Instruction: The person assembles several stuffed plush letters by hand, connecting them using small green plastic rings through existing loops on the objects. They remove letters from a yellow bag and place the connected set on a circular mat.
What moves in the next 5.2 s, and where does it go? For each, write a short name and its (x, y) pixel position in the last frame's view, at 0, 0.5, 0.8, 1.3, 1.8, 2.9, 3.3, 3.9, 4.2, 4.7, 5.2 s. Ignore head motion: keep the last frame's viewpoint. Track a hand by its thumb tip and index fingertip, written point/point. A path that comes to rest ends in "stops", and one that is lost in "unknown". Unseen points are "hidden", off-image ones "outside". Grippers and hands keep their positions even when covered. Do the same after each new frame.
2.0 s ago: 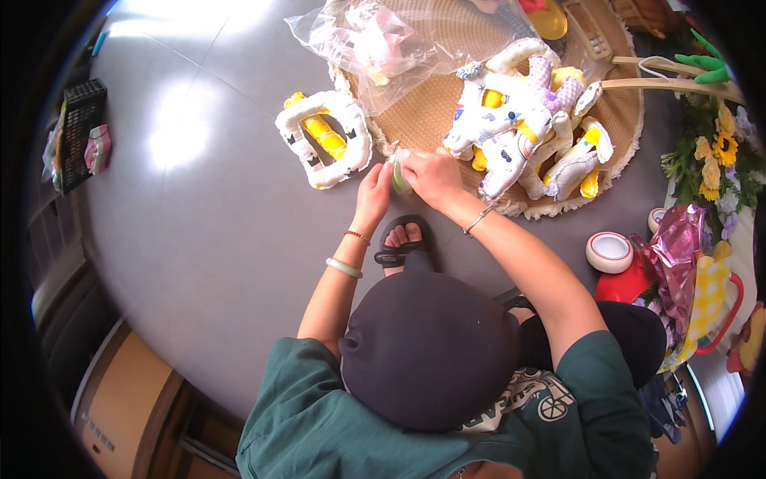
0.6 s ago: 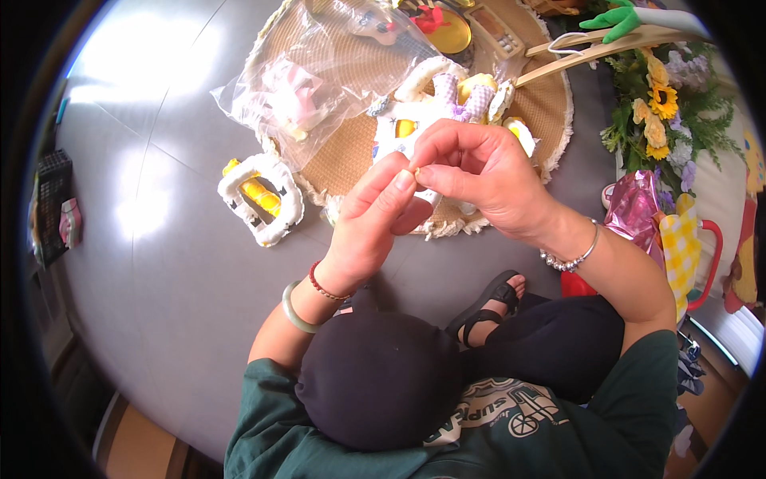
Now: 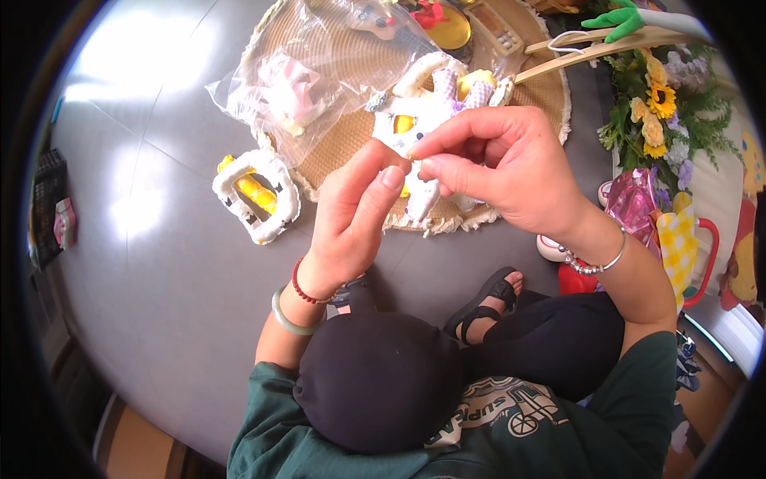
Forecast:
white plush letter A with rainbow print: (433, 116) (433, 116) (433, 116) (433, 116) (433, 116) (433, 116) (432, 154) (427, 173) (431, 185) (419, 187) (422, 200)
small gold safety pin: (410, 160) (417, 170) (420, 167) (423, 176) (422, 180) (445, 173) (454, 129) (434, 137) (416, 133) (424, 143) (418, 148)
left hand: (394, 170)/(401, 182) (408, 171)/(418, 188) (411, 170)/(421, 186) (414, 177)/(427, 193) (408, 176)/(424, 193) (434, 186)/(432, 192) (408, 141)/(391, 127) (428, 176)/(421, 165) (425, 177)/(427, 159) (400, 160)/(418, 144) (395, 159)/(414, 151)
right hand: (434, 163)/(426, 163) (435, 184)/(448, 176) (435, 177)/(447, 168) (438, 180)/(444, 173) (448, 181)/(442, 173) (461, 176)/(462, 170) (459, 132)/(463, 132) (436, 138)/(439, 138) (426, 136)/(428, 133) (440, 141)/(442, 136) (436, 146)/(441, 141)

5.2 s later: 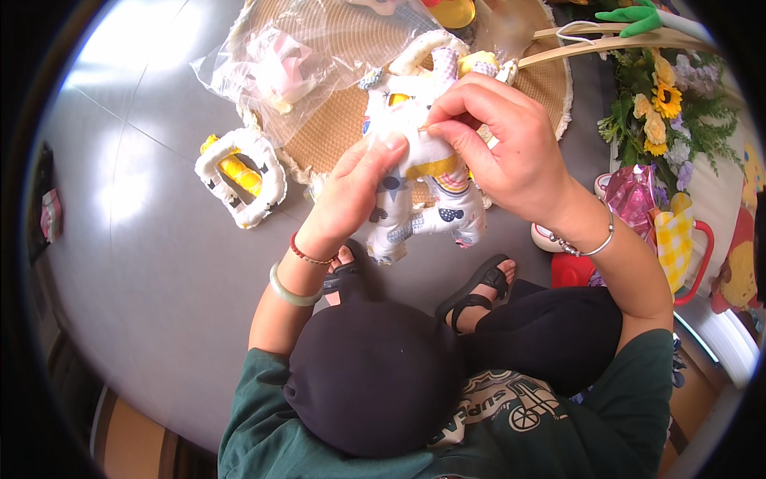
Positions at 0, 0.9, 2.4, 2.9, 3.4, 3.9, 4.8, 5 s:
small clear bag with green spool: (317, 186) (317, 186) (317, 186) (317, 186) (327, 192) (316, 204) (324, 196) (329, 191)
white plush letter A with rainbow print: (423, 186) (438, 209) (423, 200) (239, 176) stops
left hand: (393, 139)/(414, 131) (401, 151)/(427, 137) (387, 147)/(412, 144) (205, 164)/(186, 166) (314, 196)/(327, 206) (293, 190)/(323, 191) (317, 197)/(331, 187) (324, 189)/(334, 174)
right hand: (442, 126)/(448, 122) (431, 135)/(434, 129) (450, 117)/(443, 112) (394, 206)/(397, 201) (336, 196)/(336, 199) (329, 203)/(331, 203) (334, 197)/(336, 193) (338, 188)/(345, 183)

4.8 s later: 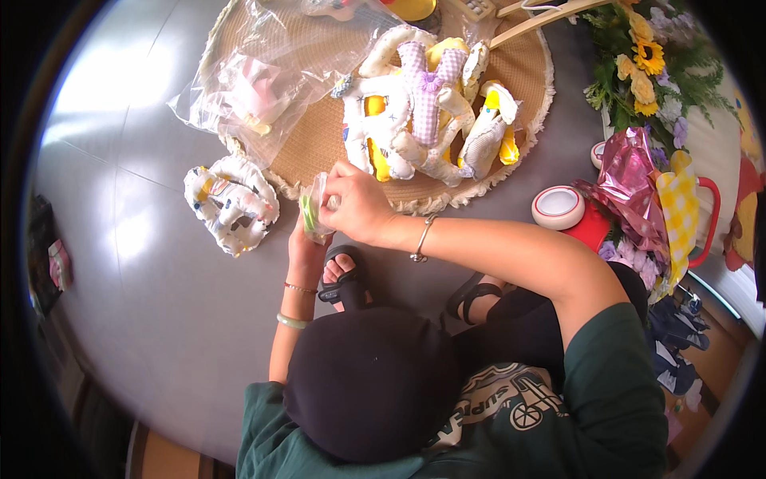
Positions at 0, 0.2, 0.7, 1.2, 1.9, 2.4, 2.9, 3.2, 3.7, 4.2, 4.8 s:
small clear bag with green spool: (315, 208) (314, 205) (297, 219) stops
white plush letter R with nautical print: (370, 122) (370, 122) (370, 122) (370, 122) (370, 122) (370, 122) (370, 122) (370, 122) (370, 122) (370, 122) (378, 105)
small gold safety pin: hidden hidden (358, 157) (381, 189) (368, 153) hidden hidden hidden (377, 226) (384, 215) (455, 133)
left hand: (310, 210)/(323, 198) (315, 201)/(323, 185) (316, 205)/(305, 211) (373, 203)/(373, 206) (356, 166)/(390, 162) (362, 197)/(348, 188) (371, 175)/(368, 199) (360, 182)/(371, 203) (353, 216)/(383, 241) (363, 206)/(380, 231) (397, 122)/(375, 116)
right hand: (324, 209)/(326, 204) (326, 199)/(332, 193) (362, 161)/(360, 159) (394, 189)/(388, 181) (382, 159)/(373, 149) (395, 150)/(397, 145) (407, 163)/(412, 155) (391, 180)/(400, 165) (404, 225)/(406, 214) (409, 213)/(404, 197) (460, 135)/(461, 136)

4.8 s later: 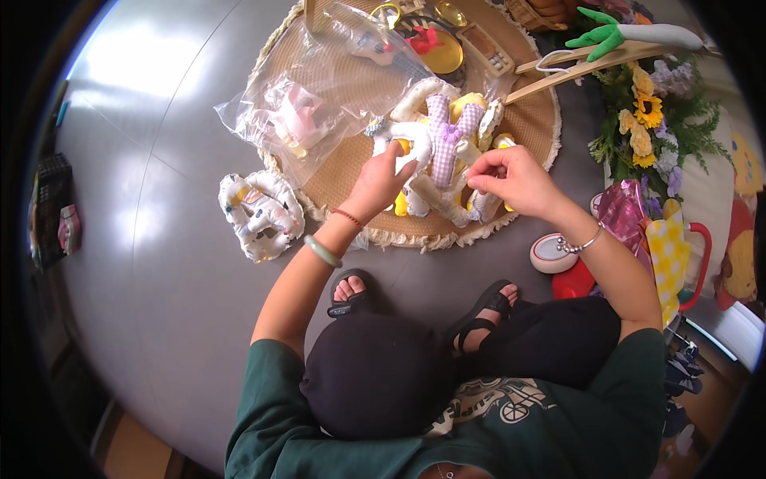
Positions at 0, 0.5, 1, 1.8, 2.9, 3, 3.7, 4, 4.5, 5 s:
white plush letter R with nautical print: (405, 148) (402, 165) (414, 222) (431, 224) (438, 241) (438, 241) (439, 243) (443, 249) stops
small gold safety pin: (467, 181) (460, 145) (438, 180) (445, 184) (444, 186) (443, 187) (449, 189) stops
left hand: (419, 166)/(400, 157) (395, 165)/(401, 160) (364, 207)/(398, 181) (412, 181)/(423, 174) (417, 187)/(437, 175) (417, 186)/(437, 175) (417, 187)/(447, 181) (420, 188)/(451, 186) (432, 191)/(455, 185) (433, 194)/(457, 187)
right hand: (471, 183)/(472, 184) (465, 150)/(465, 147) (452, 188)/(448, 180) (464, 189)/(467, 182) (464, 189)/(468, 182) (465, 189)/(469, 182) (468, 192)/(472, 188) (463, 193)/(463, 187) stops

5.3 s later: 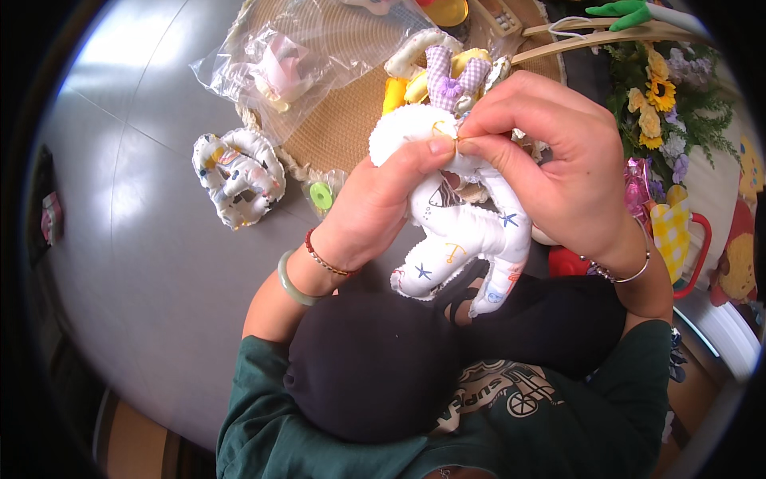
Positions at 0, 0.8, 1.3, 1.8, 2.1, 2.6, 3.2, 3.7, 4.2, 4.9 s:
small clear bag with green spool: (323, 192) (323, 192) (323, 192) (323, 192) (323, 192) (325, 189) (333, 189) (339, 187) (329, 182) hidden
white plush letter R with nautical print: (455, 213) (452, 217) (280, 164) (238, 168) stops
left hand: (436, 140)/(459, 137) (430, 141)/(456, 139) (223, 165)/(239, 142) (259, 180)/(235, 183) (340, 226)/(310, 190) (339, 213)/(322, 197) (313, 187)/(338, 197) (321, 185)/(343, 194) (312, 185)/(329, 190) (381, 173)/(384, 190)
right hand: (485, 139)/(481, 130) (492, 140)/(490, 131) (504, 99)/(507, 95) (451, 158)/(454, 153) (437, 181)/(434, 178) (342, 193)/(339, 192) (341, 193)/(344, 193) (346, 188)/(349, 190) (348, 176)/(349, 172) (403, 171)/(401, 167)

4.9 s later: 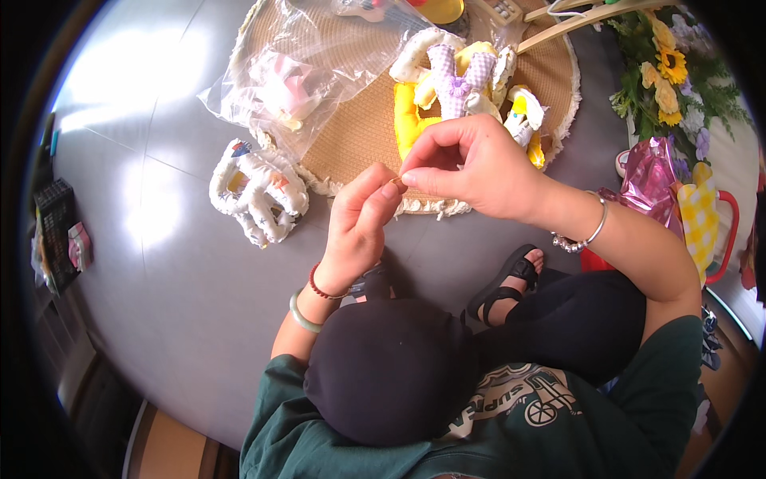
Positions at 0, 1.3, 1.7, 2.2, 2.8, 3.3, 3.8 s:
white plush letter H with pastel print: (465, 148) (465, 148) (465, 148) (463, 148) (415, 133) (436, 120) (438, 116)
small gold safety pin: (399, 180) (459, 204) (490, 200) (513, 123) hidden hidden hidden
left hand: (391, 185)/(397, 202) (455, 200)/(461, 212) (490, 204)/(484, 214) (458, 151)/(448, 155) (382, 164)/(403, 163) (369, 176)/(348, 171) (460, 169)/(411, 129)
right hand: (411, 182)/(409, 178) (473, 206)/(469, 197) (496, 204)/(499, 204) (517, 124)/(515, 126) (488, 106)/(483, 105) (490, 88)/(483, 83) (499, 77)/(492, 77)

